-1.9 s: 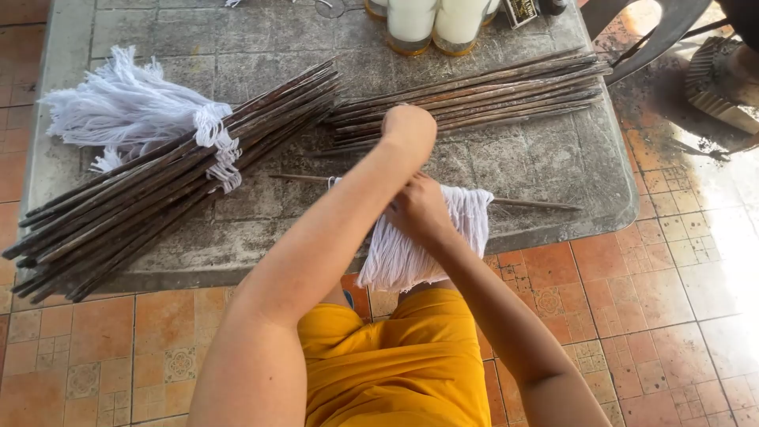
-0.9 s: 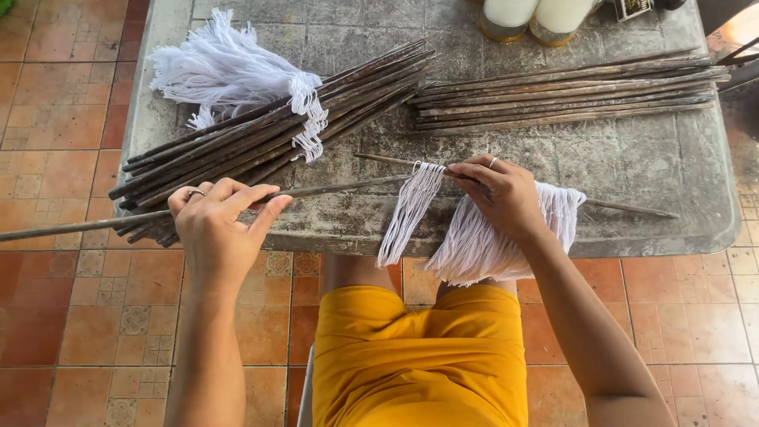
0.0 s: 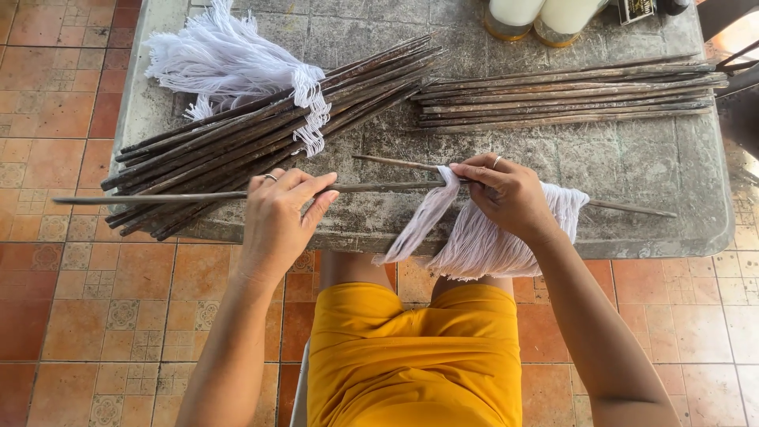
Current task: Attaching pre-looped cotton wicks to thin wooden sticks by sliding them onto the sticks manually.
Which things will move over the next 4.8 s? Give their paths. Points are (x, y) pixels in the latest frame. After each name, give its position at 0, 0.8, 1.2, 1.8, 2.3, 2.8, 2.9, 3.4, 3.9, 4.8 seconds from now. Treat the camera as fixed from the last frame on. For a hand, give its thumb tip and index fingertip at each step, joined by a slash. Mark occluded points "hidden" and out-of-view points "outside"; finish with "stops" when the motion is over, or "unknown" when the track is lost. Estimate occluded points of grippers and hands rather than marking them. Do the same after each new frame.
wooden stick loaded with white wicks: (528, 192) (499, 220) (498, 216) (495, 211) (500, 204) (486, 254) (483, 322) (487, 179) (475, 172) (475, 169)
thin dark wooden stick: (267, 193) (450, 134) (375, 116) (286, 96) (295, 93) stops
small bunch of white looped wicks: (423, 216) (405, 229) (333, 156) (239, 59) (262, 66) stops
left hand: (335, 191)/(338, 181) (380, 212)/(378, 207) unknown
right hand: (471, 180)/(457, 174) (418, 188)/(401, 184) (436, 192)/(420, 184) (434, 197)/(414, 192) (436, 198)/(428, 184) (551, 276)/(542, 258) (564, 348)/(547, 314) (480, 170)/(476, 140) (461, 178)/(450, 151) (466, 178)/(453, 148)

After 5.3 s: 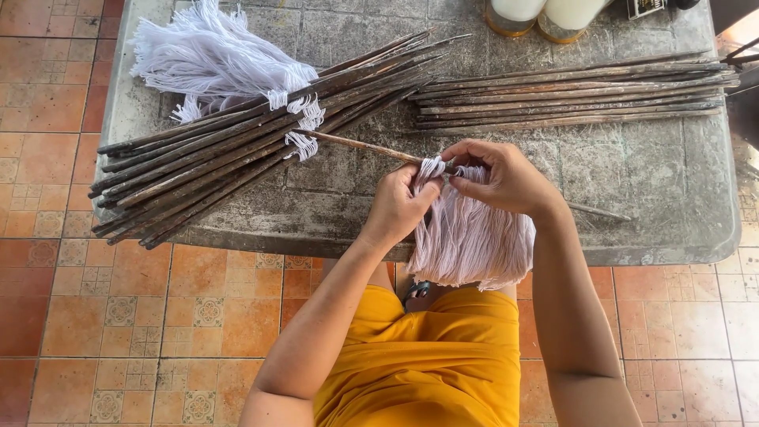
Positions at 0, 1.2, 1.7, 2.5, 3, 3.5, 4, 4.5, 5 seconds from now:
wooden stick loaded with white wicks: (472, 178) (478, 190) (478, 192) (476, 194) (470, 194) (469, 189) (467, 190) stops
left hand: (438, 188)/(437, 190) (380, 297)/(374, 319) (434, 196)/(434, 192) (391, 157)/(405, 152) (391, 162)/(399, 151) (422, 198)/(416, 182) (410, 196)/(405, 192) (408, 195)/(393, 190) (413, 195)/(401, 181)
right hand: (453, 187)/(443, 160) (434, 178)/(426, 159) (427, 180)/(426, 164) (533, 367)/(534, 378) (417, 187)/(420, 169) (422, 180)/(420, 158) (411, 184)/(406, 144) (412, 182)/(406, 147) (412, 182)/(406, 141)

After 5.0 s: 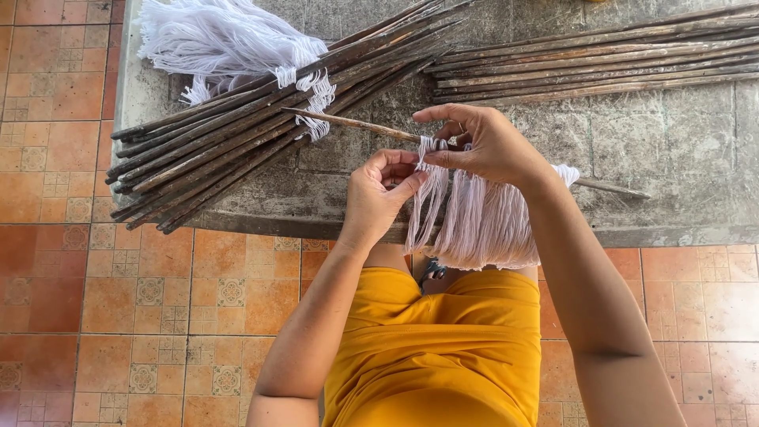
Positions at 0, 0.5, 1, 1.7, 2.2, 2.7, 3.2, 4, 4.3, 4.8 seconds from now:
left hand: (428, 174)/(415, 159) (415, 165)/(408, 160) (422, 169)/(418, 167) (424, 169)/(418, 166) (430, 170)/(423, 168) (436, 169)/(426, 160) (440, 174)/(432, 161) (422, 158)/(414, 160) (432, 163)/(416, 160) (436, 156)/(430, 159)
right hand: (427, 160)/(420, 116) (436, 155)/(431, 114) (436, 157)/(430, 116) (440, 154)/(435, 114) (437, 155)/(434, 116) (440, 154)/(438, 118) (441, 157)/(440, 123) (448, 159)/(442, 124) (446, 161)/(440, 124) (445, 165)/(438, 126)

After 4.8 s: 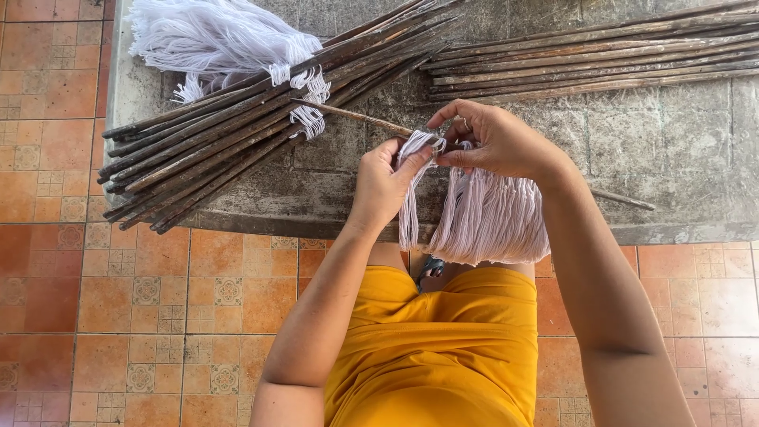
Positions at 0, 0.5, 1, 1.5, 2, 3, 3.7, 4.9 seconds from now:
wooden stick loaded with white wicks: (486, 164) (480, 159) (484, 160) (477, 164) (473, 164) (468, 157) (475, 159) (472, 166)
left hand: (431, 155)/(425, 157) (421, 148)/(409, 140) (392, 130)/(409, 121) (404, 135)/(403, 122) (390, 141)/(389, 125) (419, 159)/(408, 121) (418, 154)/(418, 156) (401, 132)/(391, 108)
right hand: (440, 164)/(433, 124) (440, 165)/(434, 128) (442, 161)/(436, 138) (410, 157)/(410, 116) (438, 169)/(433, 128) (441, 160)/(444, 137) (449, 160)/(447, 138) (425, 157)/(417, 150)

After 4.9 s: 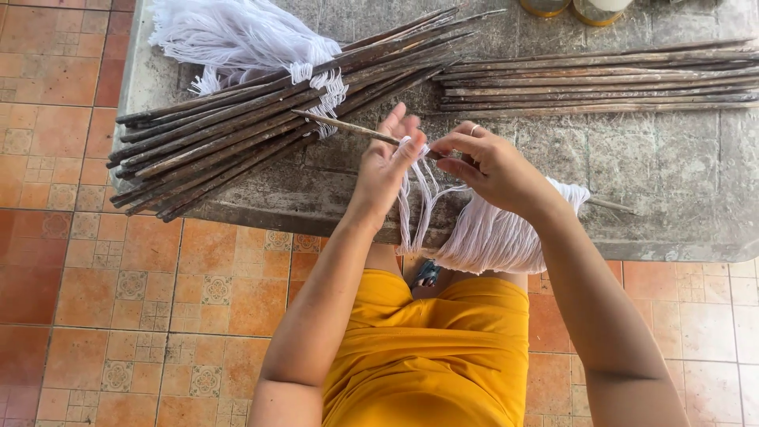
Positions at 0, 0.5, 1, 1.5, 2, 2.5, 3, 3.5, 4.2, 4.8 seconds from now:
left hand: (419, 134)/(407, 111) (367, 315)/(350, 316) (421, 181)/(412, 163) (404, 174)/(401, 173) (404, 175)/(393, 174) (413, 177)/(403, 161) (411, 176)/(404, 173) (415, 176)/(409, 172) (418, 178)/(410, 176) (423, 181)/(418, 176)
right hand: (439, 160)/(432, 153) (459, 172)/(446, 156) (421, 165)/(425, 144) (419, 164)/(420, 136) (422, 168)/(423, 142) (426, 166)/(425, 139) (426, 165)/(427, 138) (423, 166)/(424, 139) (421, 164)/(423, 138) (430, 165)/(427, 136)

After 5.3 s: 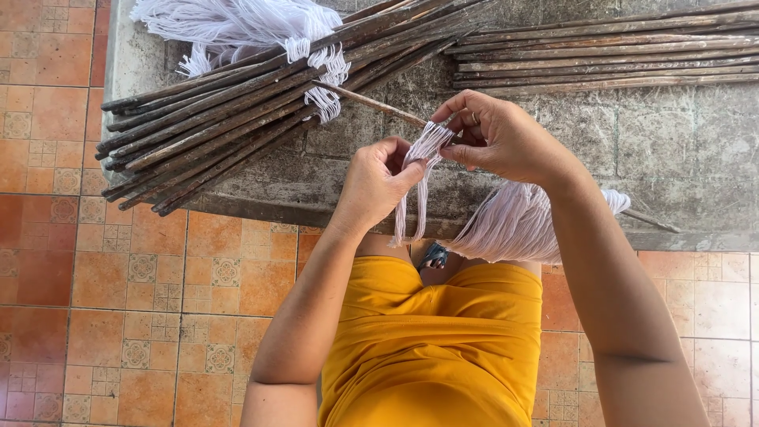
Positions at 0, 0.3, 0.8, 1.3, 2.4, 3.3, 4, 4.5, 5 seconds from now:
wooden stick loaded with white wicks: (510, 164) (509, 164) (511, 166) (507, 171) (531, 145) stops
left hand: (428, 167)/(423, 166) (429, 165)/(425, 168) (433, 168)/(428, 159) (390, 111)/(410, 110) (400, 292)/(385, 295) (426, 160)/(421, 146) (424, 157)/(416, 149) (426, 157)/(421, 153) (430, 157)/(424, 154)
right hand: (443, 157)/(438, 122) (441, 157)/(438, 121) (442, 160)/(440, 122) (455, 176)/(447, 139) (444, 130)/(446, 126) (426, 149)/(425, 117) (434, 142)/(435, 113) stops

